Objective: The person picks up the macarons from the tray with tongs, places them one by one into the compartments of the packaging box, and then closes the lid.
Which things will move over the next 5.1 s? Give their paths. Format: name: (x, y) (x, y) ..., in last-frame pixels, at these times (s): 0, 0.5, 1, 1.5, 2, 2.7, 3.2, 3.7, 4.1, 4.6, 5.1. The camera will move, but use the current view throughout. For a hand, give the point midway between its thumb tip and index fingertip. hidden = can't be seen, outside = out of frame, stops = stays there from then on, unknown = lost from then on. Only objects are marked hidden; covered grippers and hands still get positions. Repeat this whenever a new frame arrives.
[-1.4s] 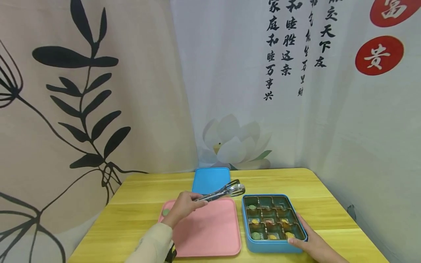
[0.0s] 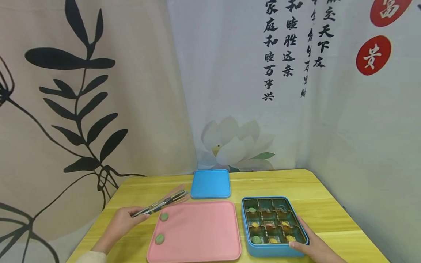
metal tongs: (161, 205) (149, 212) (139, 220) (138, 222) (142, 224) (144, 228) (145, 228) (150, 224) (163, 216) (183, 203) (207, 195)
green macaron: (164, 216) (164, 216) (164, 216) (164, 216) (164, 216) (164, 219) (165, 219) (170, 213) (183, 205) (202, 195) (225, 191)
left hand: (146, 213) (133, 221) (123, 229) (122, 232) (124, 234) (127, 238) (128, 240) (134, 235) (148, 225) (168, 211) (191, 204)

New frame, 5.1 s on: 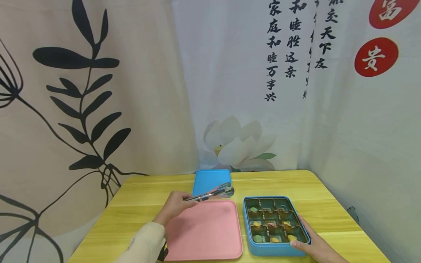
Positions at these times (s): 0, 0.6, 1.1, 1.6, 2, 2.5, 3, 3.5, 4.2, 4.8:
metal tongs: (209, 194) (235, 195) (246, 199) (247, 200) (248, 198) (238, 195) (216, 193) (192, 192) (172, 202) (155, 216)
green macaron: (227, 190) (253, 193) (262, 197) (268, 210) stops
left hand: (193, 203) (219, 202) (229, 206) (231, 208) (230, 205) (221, 202) (199, 200) (176, 199) (156, 209) (138, 225)

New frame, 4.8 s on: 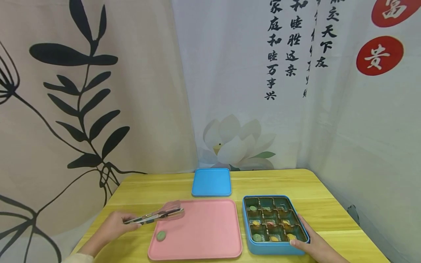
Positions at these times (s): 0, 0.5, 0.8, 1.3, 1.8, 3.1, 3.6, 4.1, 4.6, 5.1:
metal tongs: (155, 216) (140, 226) (133, 231) (134, 236) (137, 233) (184, 210) (198, 207) (208, 202) (220, 197) (236, 196)
green macaron: (161, 235) (161, 235) (161, 235) (161, 235) (160, 228) (203, 205) (218, 203) (227, 197) (240, 193) (256, 193)
left hand: (137, 224) (121, 233) (114, 239) (115, 243) (118, 241) (167, 217) (182, 214) (192, 209) (204, 205) (219, 204)

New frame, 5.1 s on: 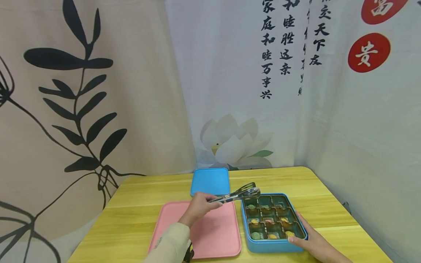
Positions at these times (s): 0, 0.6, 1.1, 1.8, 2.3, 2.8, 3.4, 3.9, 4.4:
metal tongs: (234, 195) (249, 195) (256, 195) (260, 195) (260, 195) (257, 192) (245, 188) (229, 183) (208, 179)
green macaron: (253, 191) (267, 190) (274, 190) (277, 205) stops
left hand: (218, 204) (231, 203) (239, 203) (243, 205) (243, 203) (241, 201) (229, 197) (216, 193) (197, 187)

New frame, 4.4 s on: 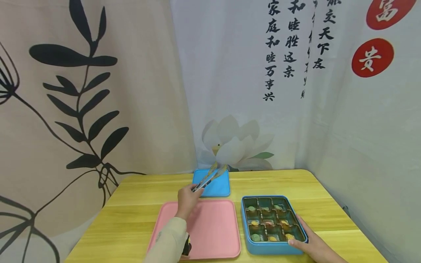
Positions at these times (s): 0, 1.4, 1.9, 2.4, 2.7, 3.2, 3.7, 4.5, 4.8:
metal tongs: (209, 179) (133, 187) (127, 196) (124, 205) (125, 207) (126, 208) (126, 208) (130, 205) (130, 205)
left hand: (198, 187) (131, 197) (126, 203) (125, 212) (126, 215) (126, 215) (127, 214) (130, 197) (141, 186)

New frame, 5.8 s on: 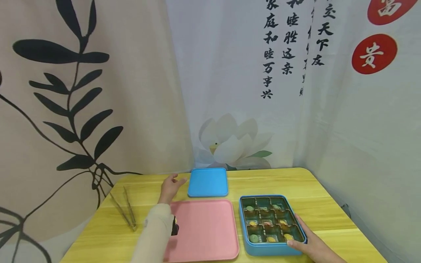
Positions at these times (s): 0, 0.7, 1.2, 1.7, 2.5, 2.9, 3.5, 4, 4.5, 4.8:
left hand: (178, 177) (183, 180) (183, 184) (185, 187) (186, 190) (186, 189) (186, 189) (186, 188) (187, 184) (188, 181)

